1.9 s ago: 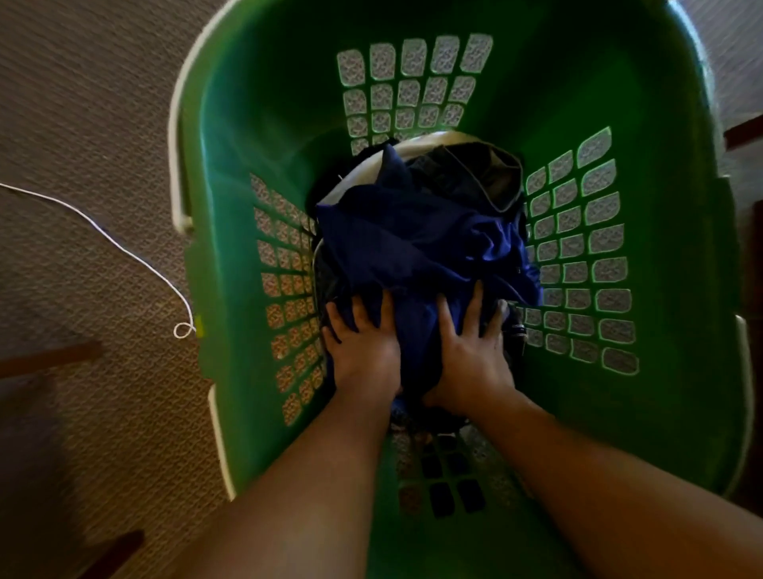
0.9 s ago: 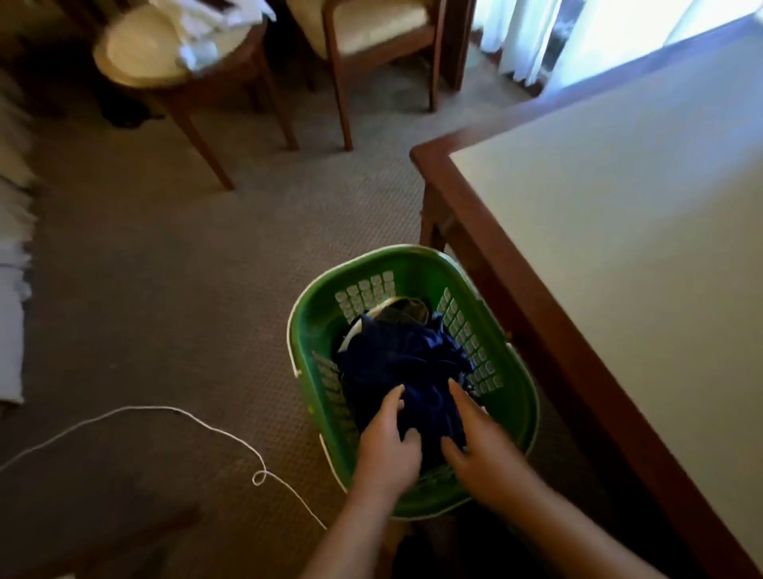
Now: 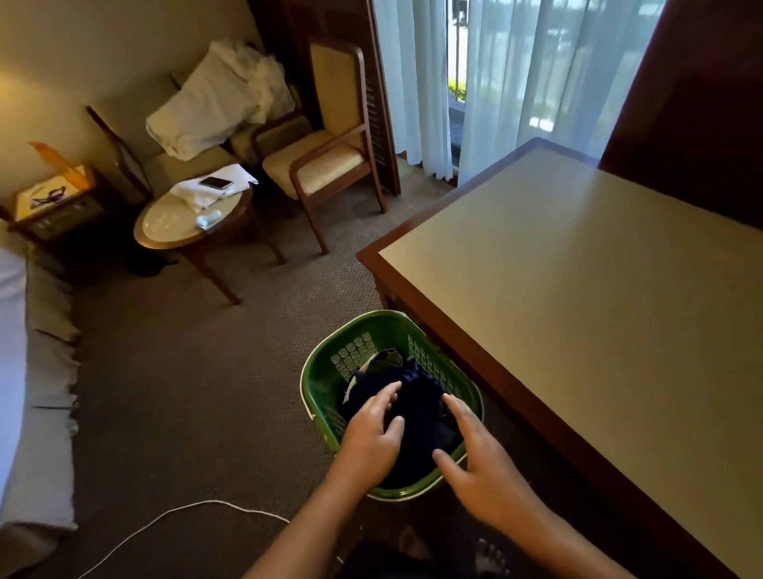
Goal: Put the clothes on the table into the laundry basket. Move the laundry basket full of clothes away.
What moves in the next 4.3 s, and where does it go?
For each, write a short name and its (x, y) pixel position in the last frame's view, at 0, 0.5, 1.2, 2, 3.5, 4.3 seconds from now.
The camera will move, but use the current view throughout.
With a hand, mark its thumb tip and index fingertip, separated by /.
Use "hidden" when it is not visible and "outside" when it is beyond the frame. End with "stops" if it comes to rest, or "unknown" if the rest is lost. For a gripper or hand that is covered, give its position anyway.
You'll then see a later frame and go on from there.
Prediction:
green plastic laundry basket: (391, 400) (391, 400) (391, 400) (389, 400) (337, 432) (275, 352)
left hand: (401, 415)/(401, 378) (371, 390)/(379, 358) (327, 388)/(341, 363) (340, 344)/(349, 324) (269, 348)/(268, 337) (186, 296)/(182, 286)
right hand: (433, 450)/(446, 388) (387, 413)/(408, 376) (360, 425)/(389, 409) (392, 445)/(413, 453) (394, 461)/(393, 482) (297, 350)/(309, 353)

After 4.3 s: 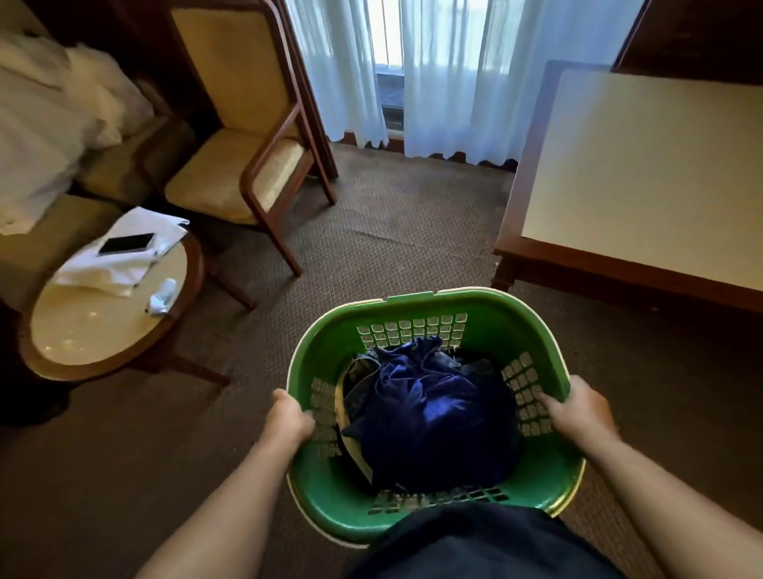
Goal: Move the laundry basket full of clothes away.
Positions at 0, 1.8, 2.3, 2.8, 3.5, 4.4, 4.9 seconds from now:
green plastic laundry basket: (432, 412) (375, 222) (391, 201) (396, 200) (423, 215) (433, 232) (434, 233)
right hand: (542, 395)/(551, 389) (424, 248)/(429, 264) (419, 254)/(417, 269) (384, 256)/(374, 268) (409, 271)/(399, 276) (373, 212)/(394, 233) (375, 228)/(386, 234)

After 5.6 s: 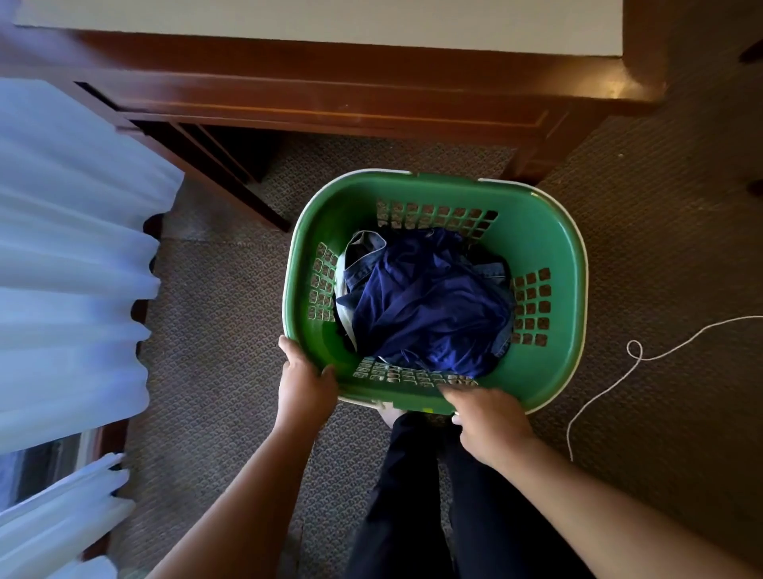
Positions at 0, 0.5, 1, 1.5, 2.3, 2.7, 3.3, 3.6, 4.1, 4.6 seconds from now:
left hand: (325, 372)/(278, 341) (392, 313)/(361, 278) (423, 294)/(425, 271) (420, 330)/(391, 259) (415, 328)/(392, 256) (389, 330)/(362, 270) (372, 336)/(360, 314) (387, 331)/(355, 298) (399, 311)/(376, 248) (402, 301)/(382, 245)
right hand: (459, 416)/(439, 385) (429, 296)/(445, 277) (474, 268)/(484, 269) (424, 332)/(436, 266) (418, 331)/(435, 264) (444, 347)/(470, 288) (453, 342)/(453, 302) (439, 344)/(455, 296) (429, 331)/(431, 257) (434, 312)/(434, 250)

